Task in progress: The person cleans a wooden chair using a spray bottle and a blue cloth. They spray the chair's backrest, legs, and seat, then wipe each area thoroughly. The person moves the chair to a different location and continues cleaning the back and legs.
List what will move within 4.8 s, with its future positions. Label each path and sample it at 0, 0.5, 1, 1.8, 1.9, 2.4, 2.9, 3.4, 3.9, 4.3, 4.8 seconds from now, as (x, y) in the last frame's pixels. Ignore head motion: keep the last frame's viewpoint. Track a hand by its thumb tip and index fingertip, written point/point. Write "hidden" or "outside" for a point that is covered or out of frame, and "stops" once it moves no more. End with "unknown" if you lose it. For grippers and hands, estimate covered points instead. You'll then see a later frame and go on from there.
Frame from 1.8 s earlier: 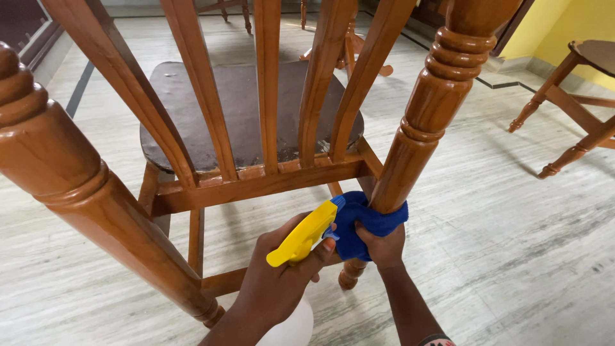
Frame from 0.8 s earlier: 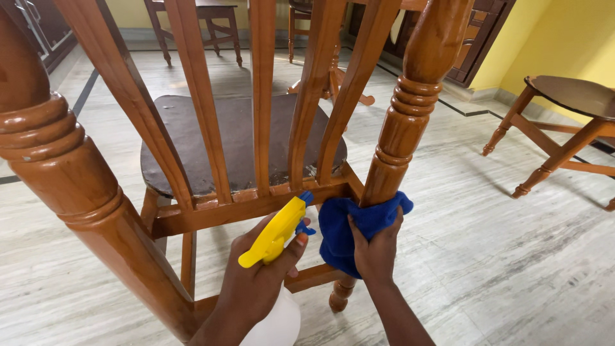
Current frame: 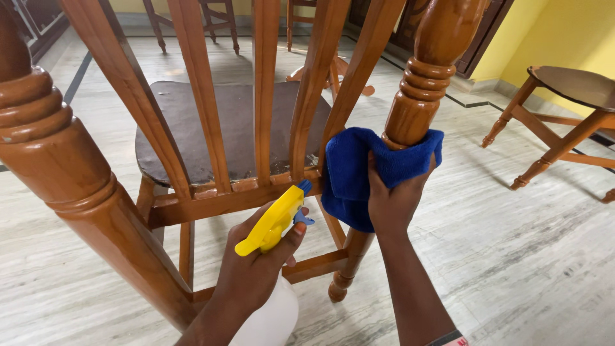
spray bottle with yellow trigger head: (268, 239) (265, 232) (279, 230) (279, 246) (284, 242) (284, 228) (284, 190) (295, 175) (293, 177) stops
blue cloth: (370, 171) (360, 196) (360, 225) (359, 246) (362, 238) (356, 232) (346, 235) (353, 194) (351, 200) (352, 196) (356, 215)
left hand: (303, 227)/(304, 210) (302, 222)/(303, 207) (310, 224)/(312, 209) (311, 240)/(313, 226) (313, 236)/(315, 223) (309, 223)/(311, 214) (305, 185)/(308, 178) (317, 170)/(314, 164) (311, 171)/(311, 165) (308, 171)/(308, 164) (310, 176)/(311, 168)
right hand: (369, 158)/(421, 140) (355, 191)/(401, 172) (355, 226)/(387, 208) (365, 253)/(363, 245) (366, 245)/(364, 237) (364, 244)/(364, 234) (342, 230)/(351, 216) (348, 190)/(366, 171) (348, 192)/(366, 175) (344, 190)/(377, 183) (353, 210)/(368, 199)

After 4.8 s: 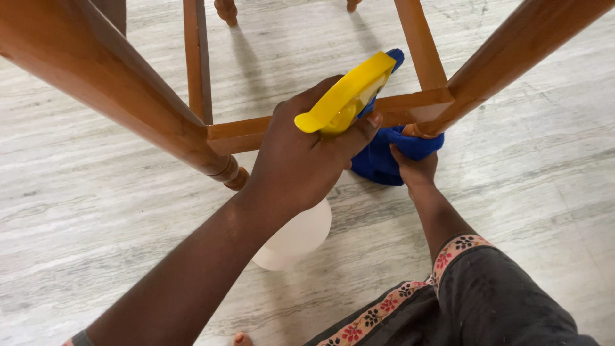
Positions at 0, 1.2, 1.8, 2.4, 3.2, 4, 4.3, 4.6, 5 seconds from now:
spray bottle with yellow trigger head: (336, 119) (309, 169) (286, 239) (293, 280) (283, 251) (264, 241) (270, 263) (290, 276) (235, 247)
blue cloth: (392, 152) (372, 184) (354, 250) (366, 245) (425, 191) (424, 149) (405, 192) (398, 194) (407, 161)
left hand: (376, 118)/(379, 97) (353, 166)/(352, 145) (329, 238)/(328, 217) (324, 283)/(313, 248) (325, 298)/(306, 206) (310, 282)/(288, 188) (318, 308)/(300, 211) (339, 329)/(324, 223) (293, 284)/(275, 179)
right hand: (390, 147)/(413, 135) (373, 179)/(390, 174) (365, 234)/(377, 223) (366, 239)/(396, 222) (396, 194)/(433, 173) (364, 160)/(373, 134) (360, 187)/(364, 159) (363, 193)/(362, 164) (348, 179)/(355, 143)

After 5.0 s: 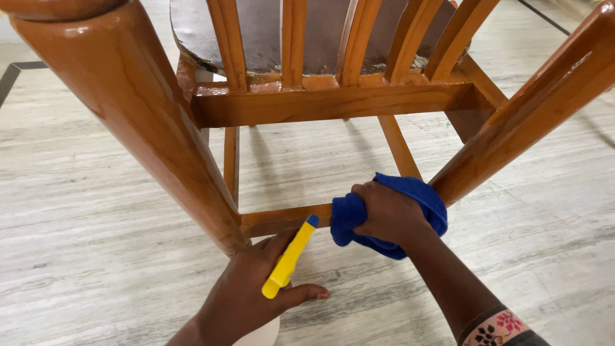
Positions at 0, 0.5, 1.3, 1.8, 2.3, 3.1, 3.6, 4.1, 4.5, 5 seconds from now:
spray bottle with yellow trigger head: (280, 277) (254, 267) (243, 259) (234, 263) (217, 271) (181, 305) (165, 309) (171, 301) (152, 305) (62, 289)
blue cloth: (394, 210) (350, 204) (316, 217) (346, 208) (394, 192) (349, 201) (301, 231) (287, 223) (294, 220) (286, 185)
left hand: (329, 296)/(303, 225) (310, 286)/(284, 213) (299, 277)/(270, 206) (293, 280)/(262, 200) (275, 283)/(244, 233) (245, 296)/(208, 245) (228, 304)/(190, 234) (229, 299)/(200, 238) (215, 290)/(176, 227) (100, 237)/(121, 185)
right hand: (352, 229)/(354, 202) (297, 230)/(298, 190) (256, 242)/(254, 214) (307, 232)/(295, 197) (364, 220)/(361, 181) (302, 222)/(300, 188) (277, 232)/(262, 200) (279, 213)/(276, 200) (285, 231)/(283, 219) (298, 165)/(294, 134)

